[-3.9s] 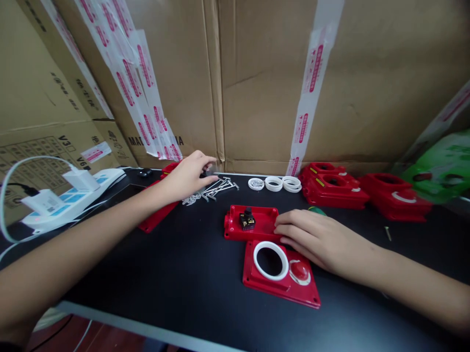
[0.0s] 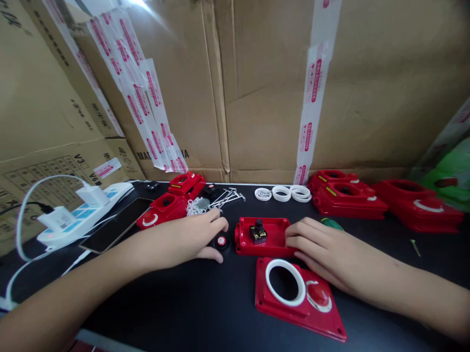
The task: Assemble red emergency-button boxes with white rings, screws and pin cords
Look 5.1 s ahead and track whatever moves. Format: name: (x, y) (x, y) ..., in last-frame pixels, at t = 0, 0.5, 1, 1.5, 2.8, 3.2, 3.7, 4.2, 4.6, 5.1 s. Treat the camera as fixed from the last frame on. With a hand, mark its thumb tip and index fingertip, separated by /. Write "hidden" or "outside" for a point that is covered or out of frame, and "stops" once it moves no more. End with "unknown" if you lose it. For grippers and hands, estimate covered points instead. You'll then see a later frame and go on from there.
black button module with red-white label: (221, 242) (224, 230) (250, 221) (257, 225) (259, 229) stops
round smoky transparent disc: hidden hidden hidden hidden (226, 222) (223, 218) (257, 215) (258, 219) stops
left hand: (223, 257)/(222, 238) (223, 229)/(223, 228) (251, 223)/(251, 212) (250, 229)/(258, 223) (223, 230)/(230, 220) (225, 225)/(226, 214) (256, 225)/(258, 220) (259, 227)/(259, 220) (258, 229)/(257, 213) (259, 232)/(259, 215)
right hand: (299, 251)/(288, 254) (298, 250)/(285, 250) (295, 249)/(281, 248) (294, 250)/(281, 249) (294, 251)/(281, 249) (295, 250)/(281, 249) (297, 250)/(283, 251) stops

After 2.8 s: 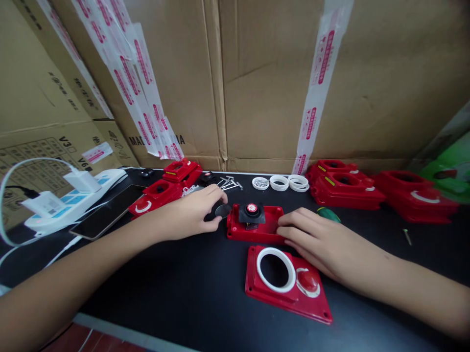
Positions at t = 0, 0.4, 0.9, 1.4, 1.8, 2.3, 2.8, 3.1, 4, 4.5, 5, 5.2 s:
round smoky transparent disc: (222, 209) (219, 206) (254, 202) (256, 206) (257, 206) (255, 206) (256, 207) stops
red box lid with white ring and red knob: (287, 280) (287, 280) (287, 280) (287, 280) (287, 280) (287, 280) (287, 280) (287, 280) (296, 288) (301, 181) (281, 201) (279, 206)
red box base with switch block: (256, 226) (256, 226) (256, 226) (256, 226) (256, 226) (256, 226) (256, 226) (256, 226) (256, 226) (264, 230) (272, 241) (272, 245)
left hand: (219, 218)/(226, 208) (221, 213)/(223, 202) (253, 213)/(255, 208) (256, 215)/(256, 208) (255, 217)/(255, 201) (256, 220)/(256, 203) (257, 220)/(256, 201) (241, 202)/(245, 188) (216, 204)/(230, 206) (242, 244)/(247, 205) (248, 240)/(248, 187) (252, 234)/(254, 187)
right hand: (290, 239)/(277, 237) (291, 238)/(277, 237) (293, 238)/(279, 239) (294, 239)/(279, 239) (294, 238)/(278, 238) (294, 237)/(280, 239) (292, 238)/(278, 237) (304, 236)/(286, 226) (330, 310)/(289, 252) (319, 202)/(307, 185) (300, 225)/(295, 199) (297, 227)/(290, 204)

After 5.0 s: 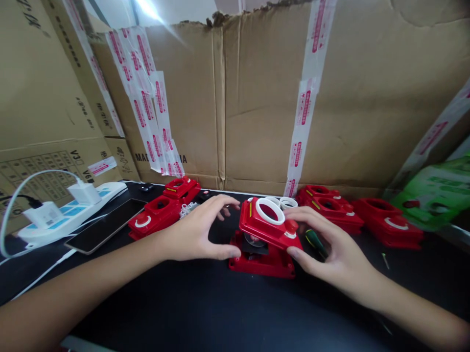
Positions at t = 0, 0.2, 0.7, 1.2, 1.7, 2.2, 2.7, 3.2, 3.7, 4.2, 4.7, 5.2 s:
round smoky transparent disc: (251, 228) (251, 228) (251, 228) (251, 228) (251, 228) (251, 228) (255, 235) stops
red box lid with white ring and red knob: (270, 222) (268, 226) (267, 235) (263, 238) (263, 243) stops
left hand: (241, 258)/(243, 208) (245, 251)/(248, 208) (239, 253)/(246, 215) (238, 257)/(245, 219) (237, 262)/(247, 227) (238, 262)/(253, 225) (235, 263)/(256, 237) (239, 262)/(254, 236) (242, 253)/(254, 235) (248, 268)/(248, 217) (249, 269)/(248, 219) (213, 234)/(228, 209)
right hand: (287, 245)/(282, 221) (284, 247)/(278, 225) (285, 250)/(274, 220) (283, 254)/(271, 229) (282, 258)/(270, 236) (282, 262)/(269, 237) (281, 261)/(269, 236) (281, 261)/(271, 238) (281, 267)/(270, 241) (289, 263)/(276, 222) (319, 236)/(336, 247) (321, 226)/(335, 236)

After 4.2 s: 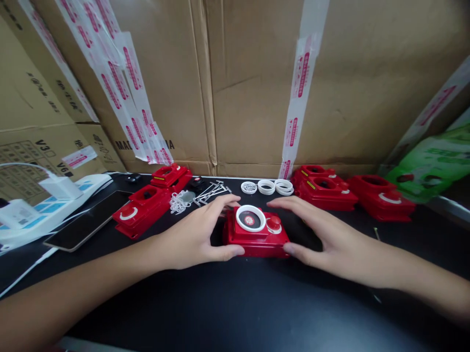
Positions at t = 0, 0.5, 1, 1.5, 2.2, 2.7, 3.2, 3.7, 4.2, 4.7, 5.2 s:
left hand: (242, 252)/(241, 201) (243, 253)/(241, 203) (204, 221)/(219, 194) (201, 204)/(213, 205) (234, 270)/(239, 202) (231, 265)/(240, 206) (240, 263)/(242, 208) (241, 259)/(245, 211) stops
right hand: (283, 244)/(270, 205) (315, 215)/(331, 225) (316, 205)/(330, 214) (301, 201)/(294, 203) (246, 189)/(242, 182) (249, 183)/(248, 177) (308, 217)/(305, 220) (296, 244)/(289, 239) (300, 250)/(282, 243) (299, 253)/(278, 249) (318, 229)/(306, 223)

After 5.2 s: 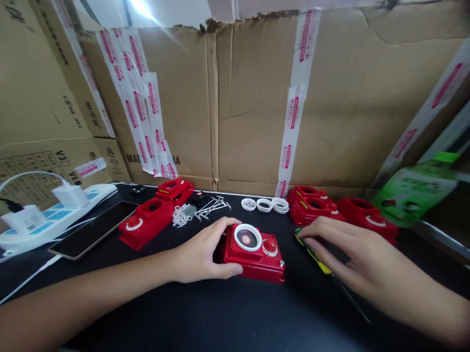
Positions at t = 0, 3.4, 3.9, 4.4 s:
green and yellow screwdriver: (325, 268) hidden hidden (292, 228)

